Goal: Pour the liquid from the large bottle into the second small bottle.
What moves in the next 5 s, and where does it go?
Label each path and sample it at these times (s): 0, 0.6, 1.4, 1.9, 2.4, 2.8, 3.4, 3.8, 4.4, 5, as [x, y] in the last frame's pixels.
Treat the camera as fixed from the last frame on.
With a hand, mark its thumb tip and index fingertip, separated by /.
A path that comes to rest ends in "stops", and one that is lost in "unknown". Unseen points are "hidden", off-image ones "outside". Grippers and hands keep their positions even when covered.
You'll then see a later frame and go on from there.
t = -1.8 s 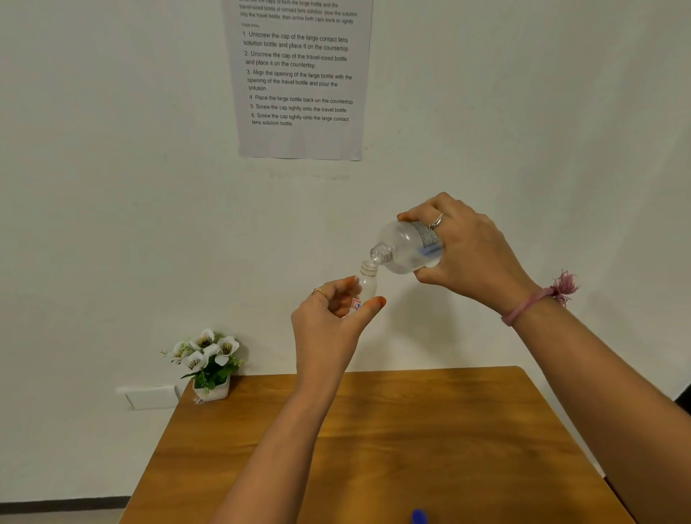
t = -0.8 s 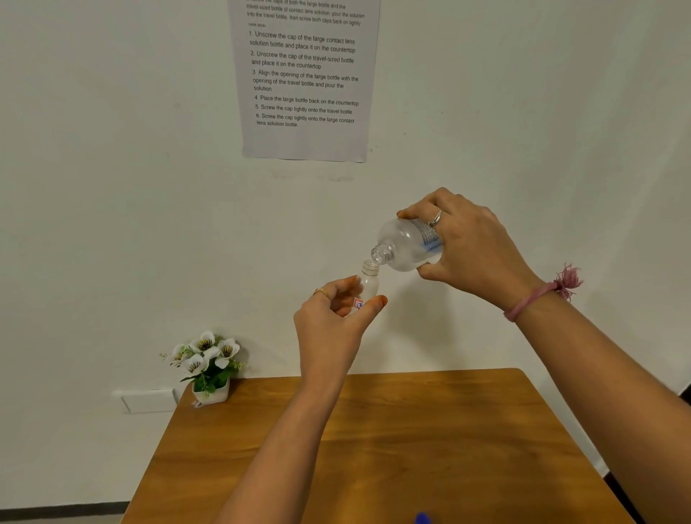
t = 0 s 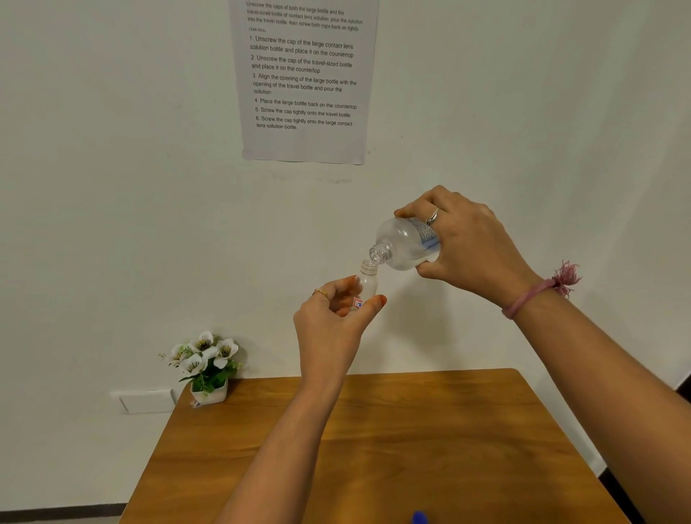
right hand: [423, 262]/[403, 215] [426, 262]/[405, 216] [428, 260]/[407, 213] [426, 260]/[404, 212] [427, 257]/[405, 211] [430, 257]/[406, 209] stops

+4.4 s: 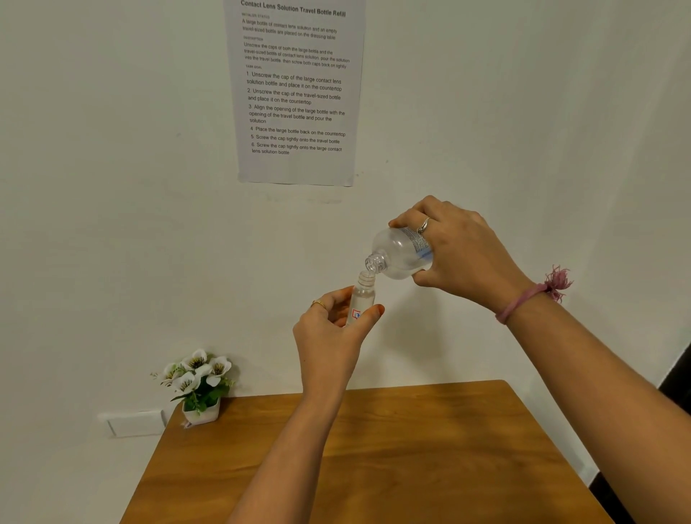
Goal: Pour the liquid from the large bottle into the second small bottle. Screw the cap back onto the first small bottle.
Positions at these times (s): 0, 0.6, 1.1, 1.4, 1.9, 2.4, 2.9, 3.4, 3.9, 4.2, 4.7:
large clear solution bottle: [403, 253] [401, 253] [402, 254] [405, 255] [411, 255] [430, 259] [459, 272] [464, 373] [412, 462] [383, 501] [378, 511]
small clear travel bottle: [362, 299] [360, 300] [361, 300] [363, 300] [369, 301] [386, 305] [417, 314] [437, 411] outside outside outside
left hand: [380, 305]/[355, 288] [379, 305]/[354, 288] [380, 306]/[354, 289] [382, 306]/[356, 288] [389, 307]/[362, 290] [405, 312]/[378, 294] [437, 321]/[408, 304] [457, 419]/[430, 400] outside outside outside
right hand: [417, 270]/[397, 226] [417, 268]/[396, 226] [417, 272]/[397, 227] [419, 272]/[399, 228] [426, 273]/[405, 228] [443, 276]/[422, 231] [466, 294]/[448, 248] [459, 385]/[457, 341] [410, 486]/[405, 441] outside/[376, 467] outside/[375, 480]

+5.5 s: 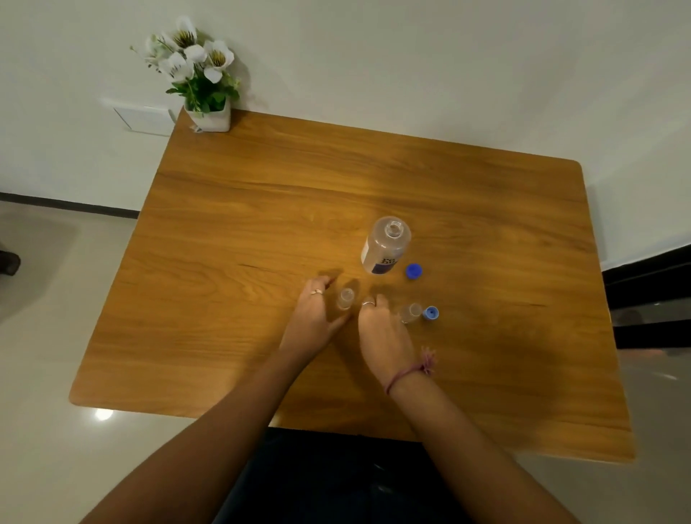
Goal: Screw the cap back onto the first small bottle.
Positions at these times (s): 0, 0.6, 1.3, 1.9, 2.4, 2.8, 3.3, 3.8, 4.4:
small clear travel bottle: [345, 299] [343, 296] [431, 122] outside outside outside outside outside [529, 0]
small light blue cap: hidden hidden [479, 103] outside outside outside outside outside outside
left hand: [353, 310]/[333, 278] [348, 308]/[346, 285] [450, 153]/[434, 107] outside outside outside outside outside [556, 44]/outside
right hand: [372, 317]/[363, 305] [363, 307]/[361, 300] [467, 115]/[467, 63] unknown

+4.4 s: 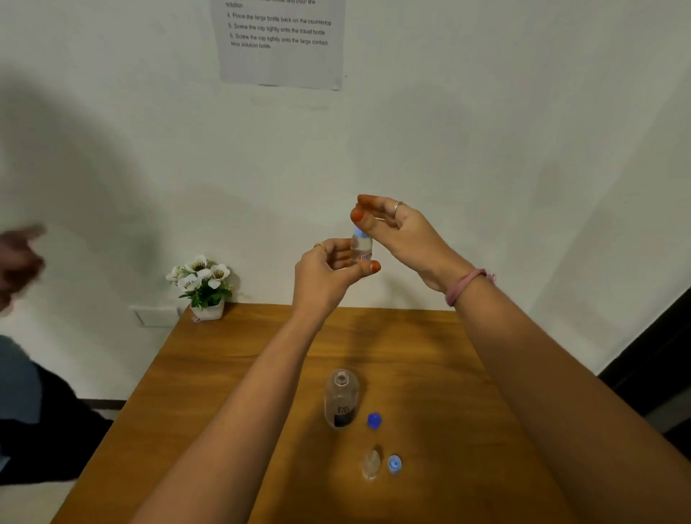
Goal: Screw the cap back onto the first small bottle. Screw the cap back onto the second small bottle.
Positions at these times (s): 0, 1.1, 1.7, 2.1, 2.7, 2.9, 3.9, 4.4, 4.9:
small clear travel bottle: [371, 465] [371, 465] [371, 465] [371, 465] [378, 465] [387, 443] [344, 214] [327, 199] [329, 199]
small clear travel bottle: [362, 248] [324, 458] [325, 465] stops
small light blue cap: [362, 230] [325, 447] [325, 452] stops
small light blue cap: [395, 463] [395, 463] [395, 463] [395, 464] [401, 451] [403, 416] [356, 177] [329, 163] [330, 162]
left hand: [378, 264]/[358, 245] [334, 473]/[322, 447] [338, 482]/[302, 441] [383, 508]/[349, 457] [379, 474]/[373, 451] [394, 454]/[384, 429] [349, 228]/[342, 204] [331, 210]/[327, 188] [334, 209]/[329, 187]
right hand: [353, 212]/[355, 200] [407, 463]/[392, 440] [400, 483]/[394, 448] [394, 473]/[392, 452] [400, 465]/[397, 440] [402, 431]/[401, 407] [365, 182]/[352, 161] [331, 164]/[319, 148] [325, 162]/[324, 148]

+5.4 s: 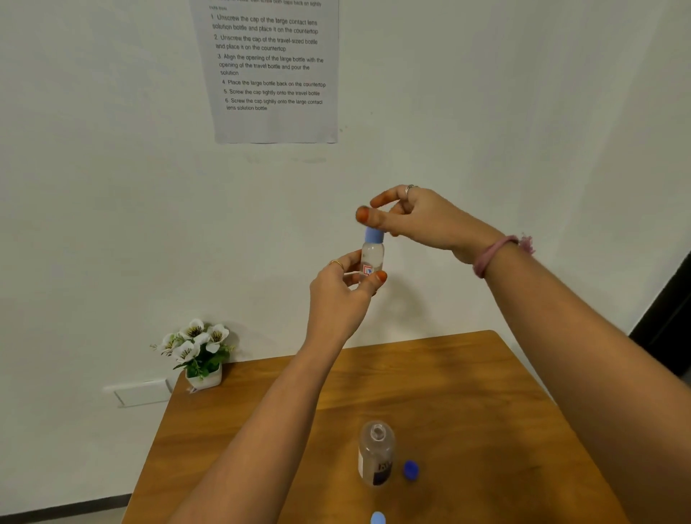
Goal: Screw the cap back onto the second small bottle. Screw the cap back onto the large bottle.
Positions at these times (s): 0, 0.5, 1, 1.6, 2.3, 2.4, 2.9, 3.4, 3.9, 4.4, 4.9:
large clear solution bottle: [376, 454] [376, 454] [376, 454] [376, 454] [376, 454] [376, 454] [377, 447] [377, 386] [394, 293] [396, 244] [390, 241]
small clear travel bottle: [371, 260] [374, 261] [381, 275] [421, 481] outside outside outside outside outside hidden hidden
small light blue cap: [375, 232] [377, 235] [384, 249] [423, 463] [412, 523] [413, 523] [413, 523] [413, 523] [413, 523] hidden hidden
dark blue bottle cap: [411, 470] [411, 470] [411, 470] [411, 470] [411, 470] [411, 470] [412, 468] [417, 398] [427, 249] [413, 178] [398, 177]
left hand: [382, 270]/[365, 249] [384, 271]/[366, 254] [389, 284]/[370, 267] [345, 485]/[326, 426] [389, 488]/[348, 428] [393, 487]/[351, 427] [395, 476]/[369, 432] [388, 411]/[366, 371] [409, 312]/[389, 277] [408, 262]/[389, 225] [408, 254]/[387, 221]
right hand: [359, 218]/[367, 208] [373, 241]/[363, 228] [374, 255]/[373, 243] [418, 480]/[416, 452] outside/[406, 503] outside/[410, 492] [407, 477]/[408, 450] [411, 405]/[411, 385] [427, 260]/[430, 237] [421, 184]/[399, 163] [379, 179]/[393, 182]

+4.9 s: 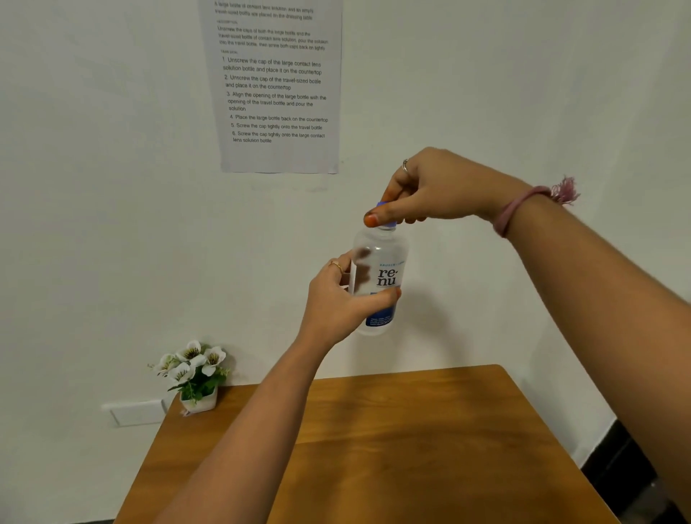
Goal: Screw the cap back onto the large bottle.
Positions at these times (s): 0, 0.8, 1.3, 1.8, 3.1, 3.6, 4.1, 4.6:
large clear solution bottle: [379, 276] [376, 288] [375, 287] [380, 285] [384, 287] [384, 293] [378, 307] [368, 421]
dark blue bottle cap: [385, 214] [382, 229] [380, 227] [384, 224] [385, 231] [386, 239] [377, 254] [368, 385]
left hand: [397, 289]/[377, 255] [394, 300]/[374, 268] [394, 298]/[375, 269] [397, 293]/[377, 264] [401, 298]/[381, 265] [398, 308]/[384, 276] [389, 323]/[380, 292] [379, 444]/[364, 405]
right hand: [366, 216]/[382, 218] [374, 221]/[375, 209] [375, 229]/[372, 205] [359, 229]/[384, 210] [376, 242]/[391, 217] [393, 244]/[386, 225] [385, 266]/[381, 234] [376, 435]/[373, 396]

